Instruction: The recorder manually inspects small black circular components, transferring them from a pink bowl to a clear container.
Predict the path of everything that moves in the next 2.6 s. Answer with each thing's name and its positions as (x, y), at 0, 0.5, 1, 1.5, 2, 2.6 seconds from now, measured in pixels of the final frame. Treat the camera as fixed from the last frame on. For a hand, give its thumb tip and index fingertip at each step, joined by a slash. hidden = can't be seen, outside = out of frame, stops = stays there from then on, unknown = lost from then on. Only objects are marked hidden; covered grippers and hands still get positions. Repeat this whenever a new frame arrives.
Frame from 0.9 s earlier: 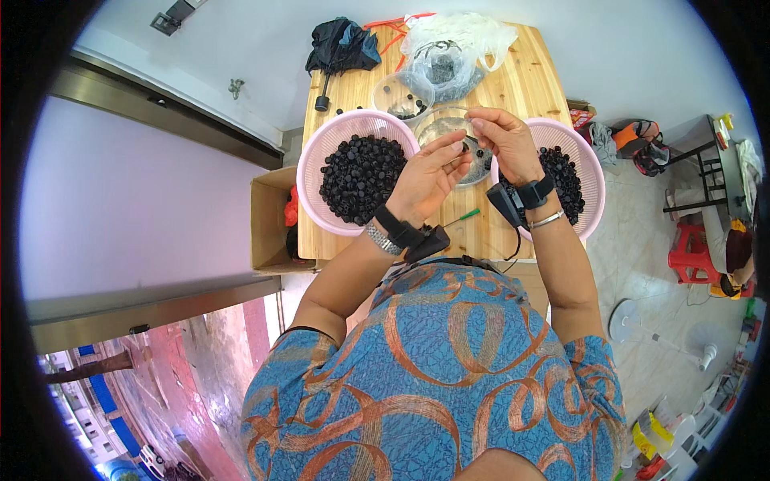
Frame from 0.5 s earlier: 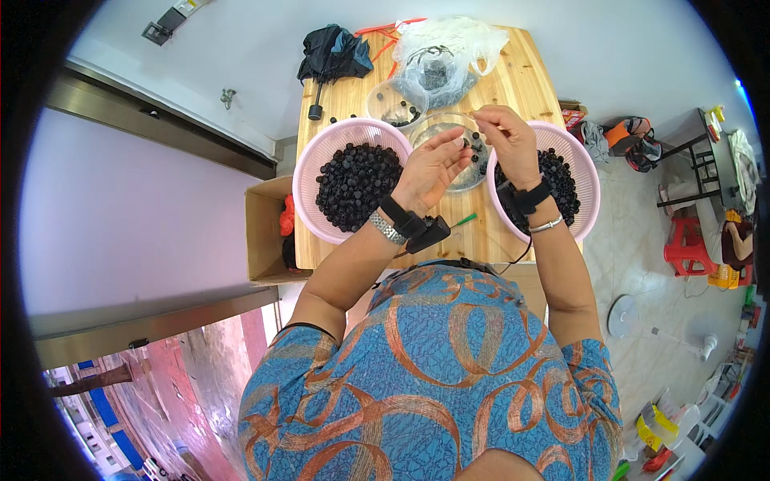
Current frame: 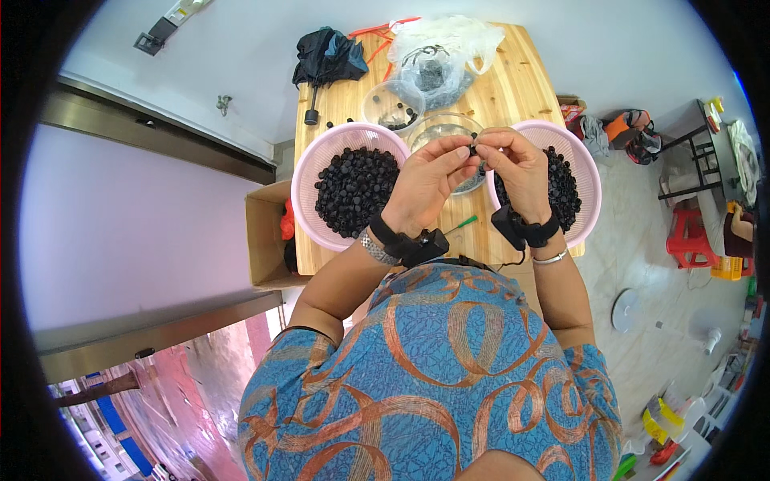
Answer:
small black circular component: (473, 149) (475, 157) (490, 170) (501, 170) (490, 166) (508, 159)
left hand: (460, 151)/(468, 141) (464, 163)/(470, 147) (476, 173)/(482, 159) (488, 173)/(494, 158) (478, 167)/(483, 156) (497, 162)/(501, 149)
right hand: (485, 152)/(482, 138) (508, 161)/(507, 145) (503, 171)/(497, 162) (534, 174)/(525, 150) unknown

